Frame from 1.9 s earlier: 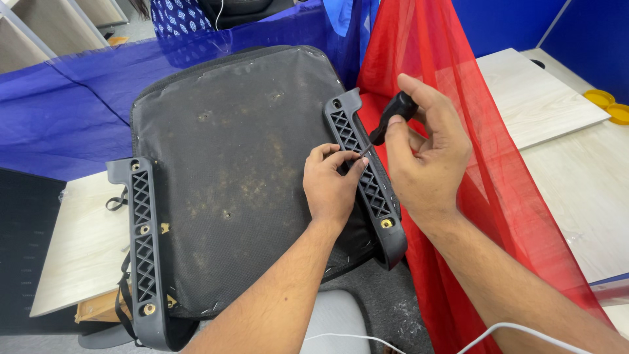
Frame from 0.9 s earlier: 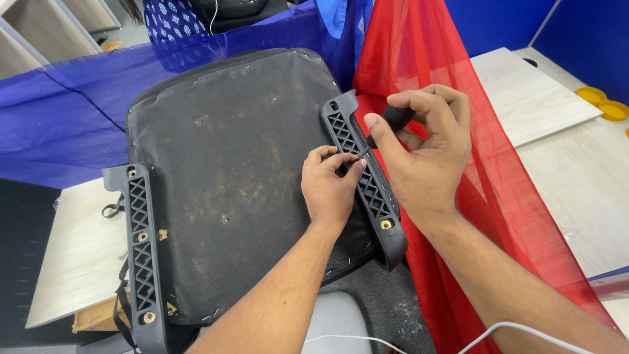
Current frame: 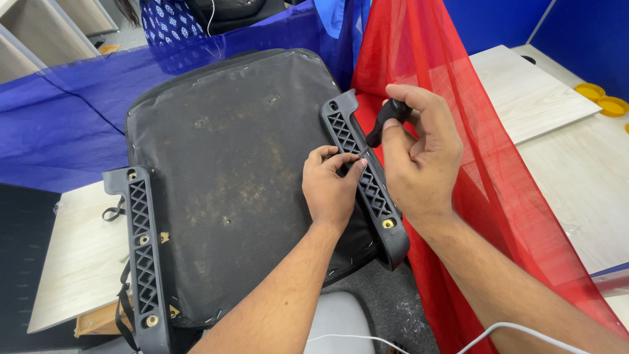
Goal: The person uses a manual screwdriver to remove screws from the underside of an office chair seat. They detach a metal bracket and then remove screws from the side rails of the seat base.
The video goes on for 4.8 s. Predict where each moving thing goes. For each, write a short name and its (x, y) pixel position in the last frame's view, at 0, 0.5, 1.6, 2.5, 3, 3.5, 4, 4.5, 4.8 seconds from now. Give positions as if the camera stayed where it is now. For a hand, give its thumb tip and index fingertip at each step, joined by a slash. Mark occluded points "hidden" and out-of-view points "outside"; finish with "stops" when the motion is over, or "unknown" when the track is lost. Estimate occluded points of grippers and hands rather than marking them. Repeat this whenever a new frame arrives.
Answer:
black-handled screwdriver: (380, 128) (389, 124) (387, 122) (391, 124) (393, 119) (394, 118) (396, 118) (396, 119) (387, 126)
right hand: (388, 122)/(390, 92) (378, 121)/(389, 90) (376, 121)/(389, 91) (379, 120)/(390, 96) (380, 117)/(391, 90) (382, 112)/(391, 88) (386, 120)/(401, 87) (386, 121)/(399, 89) (399, 127)/(405, 86)

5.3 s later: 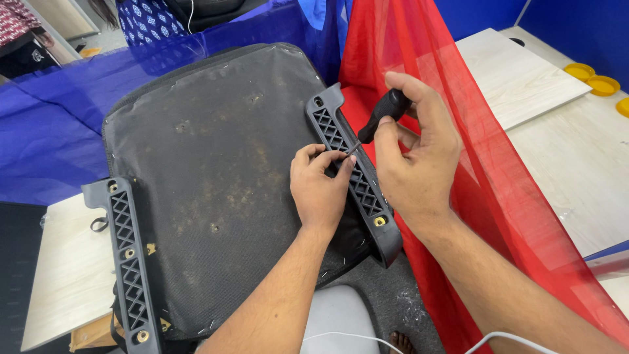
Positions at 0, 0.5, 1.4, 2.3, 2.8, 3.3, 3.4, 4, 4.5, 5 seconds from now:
black-handled screwdriver: (376, 121) (379, 122) (423, 130) (452, 184) (439, 194) (440, 195) (443, 185) stops
left hand: (352, 160)/(343, 156) (352, 161)/(344, 157) (352, 172)/(347, 154) (381, 227)/(348, 142) stops
right hand: (385, 119)/(389, 77) (371, 126)/(380, 93) (442, 112)/(477, 84) (472, 166)/(514, 144) (454, 186)/(484, 158) (458, 189)/(484, 154) (434, 181)/(467, 151) (431, 175)/(456, 145) (427, 177)/(451, 146) (428, 180)/(454, 150)

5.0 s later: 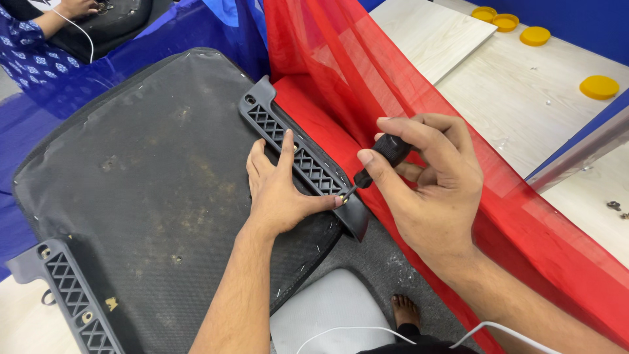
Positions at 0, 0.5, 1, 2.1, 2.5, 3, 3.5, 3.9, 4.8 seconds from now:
black-handled screwdriver: (378, 155) (381, 159) (383, 159) (380, 159) (382, 160) (381, 160) (371, 167) stops
right hand: (366, 154)/(380, 118) (367, 155)/(383, 120) (374, 164)/(395, 127) (376, 156)/(395, 117) (377, 162)/(397, 125) (374, 154)/(395, 116) (379, 154)/(389, 115) (385, 157)/(399, 117) (373, 150)/(387, 120)

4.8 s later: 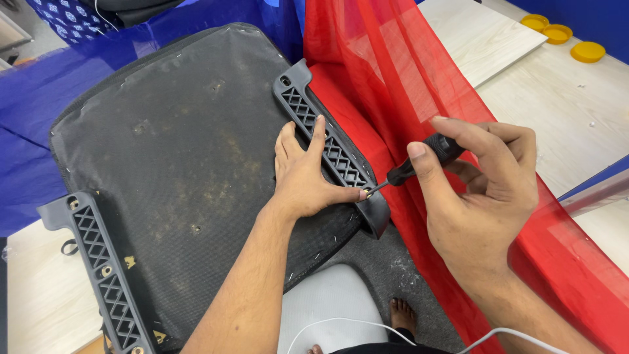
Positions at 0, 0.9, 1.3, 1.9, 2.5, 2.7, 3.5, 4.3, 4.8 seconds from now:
black-handled screwdriver: (409, 165) (412, 164) (412, 163) (414, 165) (415, 166) (414, 166) (418, 161) (422, 161) (427, 163)
right hand: (416, 145)/(437, 116) (431, 151)/(449, 115) (432, 153)/(452, 120) (431, 154)/(452, 108) (430, 156)/(455, 117) (424, 148)/(448, 116) (438, 160)/(466, 122) (428, 160)/(456, 133) (454, 158)/(461, 121)

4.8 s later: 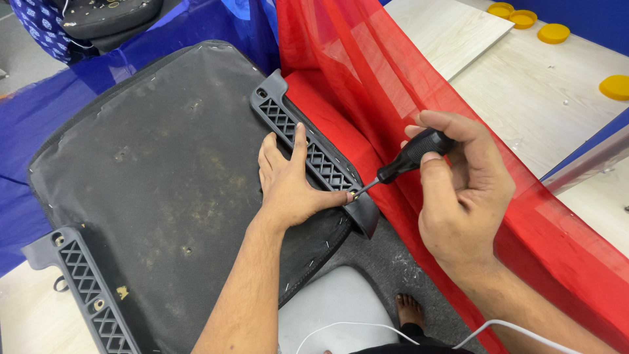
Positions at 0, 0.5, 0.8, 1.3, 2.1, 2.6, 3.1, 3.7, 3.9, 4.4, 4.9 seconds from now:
black-handled screwdriver: (402, 162) (391, 165) (392, 166) (394, 166) (392, 167) (392, 171) (393, 172) (391, 172) (393, 166) stops
right hand: (427, 155)/(428, 119) (401, 151)/(419, 124) (414, 160)/(421, 122) (415, 156)/(420, 124) (403, 155)/(418, 126) (399, 149)/(412, 122) (401, 151)/(418, 126) (402, 160)/(414, 134) (408, 152)/(419, 118) (409, 152)/(421, 117) (409, 157)/(422, 124)

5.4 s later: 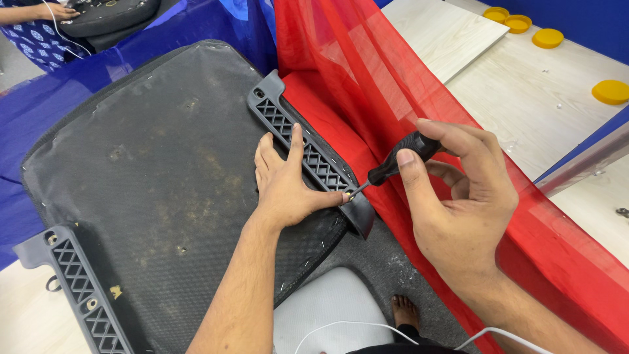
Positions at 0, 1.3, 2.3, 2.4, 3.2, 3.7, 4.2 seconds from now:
right hand: (404, 152)/(418, 125) (400, 166)/(420, 143) (407, 158)/(421, 130) (413, 160)/(423, 125) (404, 156)/(422, 123) (407, 153)/(418, 120) (407, 160)/(420, 126)

